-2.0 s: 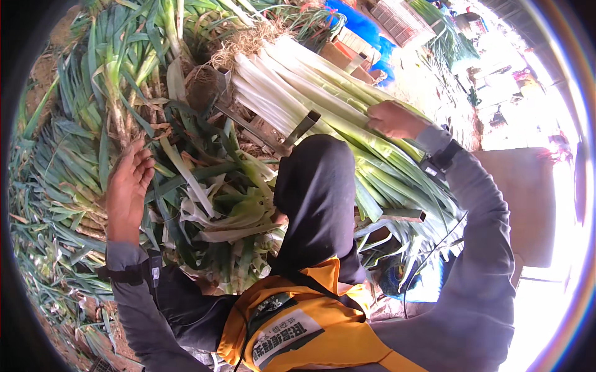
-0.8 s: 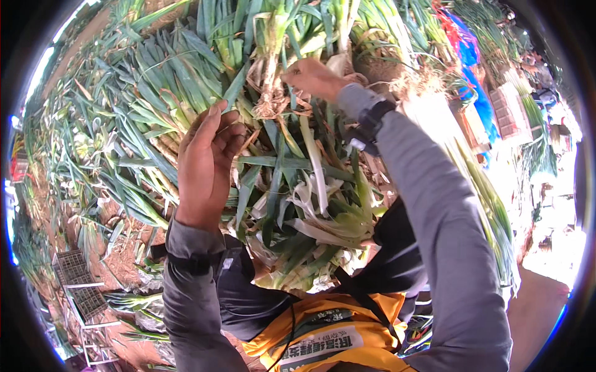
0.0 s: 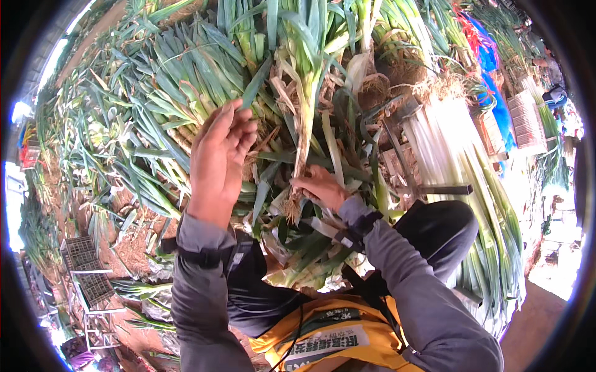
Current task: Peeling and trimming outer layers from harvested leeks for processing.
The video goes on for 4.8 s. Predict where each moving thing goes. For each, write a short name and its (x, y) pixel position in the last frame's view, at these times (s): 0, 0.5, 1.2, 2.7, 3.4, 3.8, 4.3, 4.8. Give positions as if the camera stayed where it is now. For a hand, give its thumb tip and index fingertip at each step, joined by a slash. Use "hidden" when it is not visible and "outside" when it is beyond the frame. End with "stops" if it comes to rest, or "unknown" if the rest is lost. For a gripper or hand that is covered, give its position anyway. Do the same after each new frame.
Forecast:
leek with dry brown outer skin: (308, 93) (309, 131) (285, 162) (223, 125) (203, 130) (236, 117) (246, 117) (263, 104)
left hand: (226, 110)/(238, 103) (226, 88)/(234, 88) (249, 87)/(269, 83) (155, 97)/(161, 83) (150, 93)/(157, 84) (198, 83)/(187, 76) (195, 88)/(200, 82) (209, 72)/(205, 69)
right hand: (293, 177)/(298, 180) (311, 226)/(318, 202) (328, 270)/(329, 236) (343, 179)/(351, 165) (341, 173)/(344, 170) (264, 158)/(274, 119) (290, 116)/(286, 112) (383, 175)/(385, 167)

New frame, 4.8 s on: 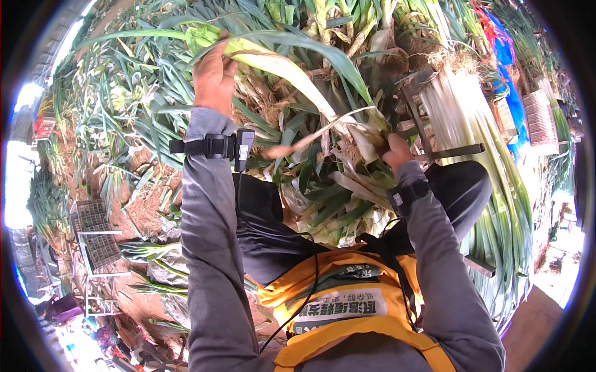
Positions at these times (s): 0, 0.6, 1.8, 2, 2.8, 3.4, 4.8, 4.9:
leek with dry brown outer skin: (275, 63) (272, 77) (232, 83) (230, 78) (202, 105) (198, 107) (217, 97) (218, 96)
left hand: (231, 30)/(226, 30) (235, 41)/(232, 35) (174, 45)/(175, 47) (168, 51)/(183, 49) (141, 85)/(146, 85) (130, 74)/(145, 57) (175, 57)/(191, 56) (176, 56)/(193, 55)
right hand: (385, 136)/(387, 129) (282, 80)/(284, 76) (301, 155)/(303, 135) (292, 126)/(295, 117) (362, 192)/(360, 185) (273, 143)/(270, 121) (295, 160)/(295, 155) (297, 162)/(297, 157)

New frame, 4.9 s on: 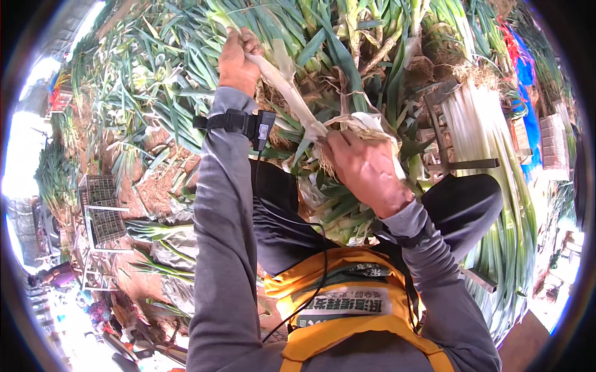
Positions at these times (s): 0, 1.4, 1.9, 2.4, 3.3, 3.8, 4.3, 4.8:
leek with dry brown outer skin: (268, 73) (269, 51) (262, 52) (258, 59) (259, 62) (259, 49) (320, 31) (343, 61)
left hand: (228, 29)/(245, 30) (215, 7)/outside (195, 17)/outside (194, 18)/outside (195, 15)/outside (226, 18)/(249, 8) (325, 41)/(332, 45) (346, 86)/(349, 84)
right hand: (337, 151)/(339, 146) (322, 108)/(323, 99) (320, 111)/(318, 99) (318, 118)/(317, 111) (316, 115)/(322, 118) (320, 136)/(330, 125) (405, 90)/(408, 98) (422, 114)/(417, 110)

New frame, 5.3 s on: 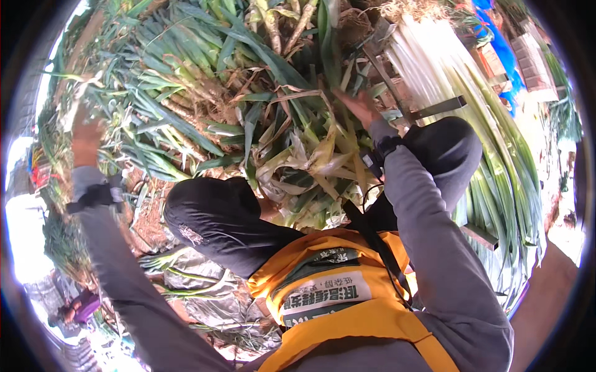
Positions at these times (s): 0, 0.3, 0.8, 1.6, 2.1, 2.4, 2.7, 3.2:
pile of leek peelings: (312, 153) (312, 153) (282, 167) (293, 145) (301, 132) (321, 109) (336, 95) (226, 69)
left hand: (70, 142)/(66, 131) (215, 114)/(206, 121) (227, 182)/(223, 178) (288, 190)/(279, 179) (301, 184)/(291, 163) (306, 143)/(304, 122) (283, 118)/(293, 93) (257, 126)/(262, 126)
right hand: (311, 89)/(327, 88) (288, 102)/(300, 94) (309, 111)/(331, 85) (332, 129)/(325, 121) (346, 115)/(335, 110) (388, 89)/(368, 86) (387, 41)/(363, 41) (193, 91)/(178, 109)

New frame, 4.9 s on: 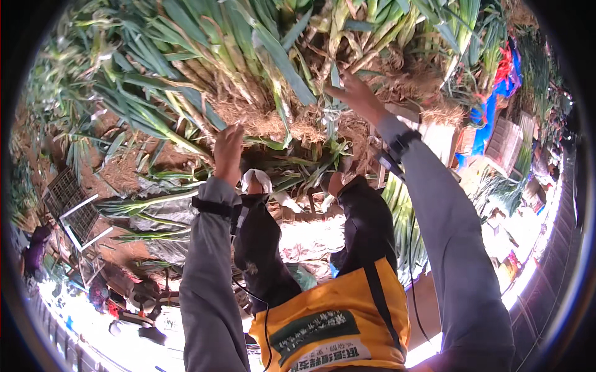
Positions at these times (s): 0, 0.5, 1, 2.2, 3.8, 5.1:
handful of leek leaf scraps: (300, 169) (300, 169) (333, 143) (317, 161) hidden hidden
left hand: (245, 127)/(242, 125) (304, 131)/(285, 128) (288, 166)/(284, 167) (299, 177)/(299, 172) (145, 111)/(135, 102) (278, 188)/(286, 178)
right hand: (329, 89)/(351, 72) (294, 89)/(307, 81) (346, 117)/(354, 101) (309, 183)/(311, 181) (247, 51)/(254, 54) (375, 47)/(372, 39)

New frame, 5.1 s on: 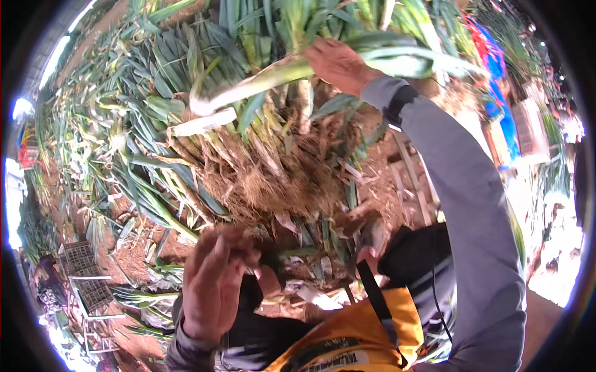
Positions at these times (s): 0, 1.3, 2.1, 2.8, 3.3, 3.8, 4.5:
leek with broad green leaves: (298, 70) (223, 168) (207, 168) (174, 174) (191, 207) (209, 155) (221, 169)
left hand: (213, 238)/(230, 228) (160, 131)/(165, 107) (109, 131)/(115, 122) (90, 171)/(99, 147) (119, 155)/(130, 149) (128, 140)/(145, 137) (169, 128)/(164, 108)
right hand: (324, 63)/(316, 55) (266, 185)/(274, 160) (335, 215)/(337, 206) (269, 247)/(258, 217) (298, 294)/(294, 277) (440, 269)/(442, 254) (193, 163)/(219, 126)

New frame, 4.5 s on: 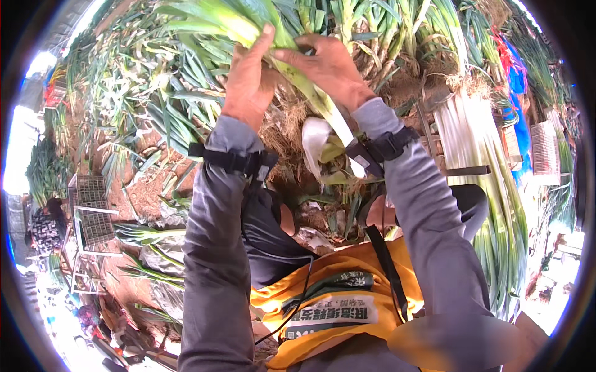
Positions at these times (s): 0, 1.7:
leek with broad green leaves: (293, 74) (273, 75)
left hand: (271, 31)/(258, 27) (231, 28)/(242, 21)
right hand: (279, 60)/(297, 49) (265, 56)/(278, 48)

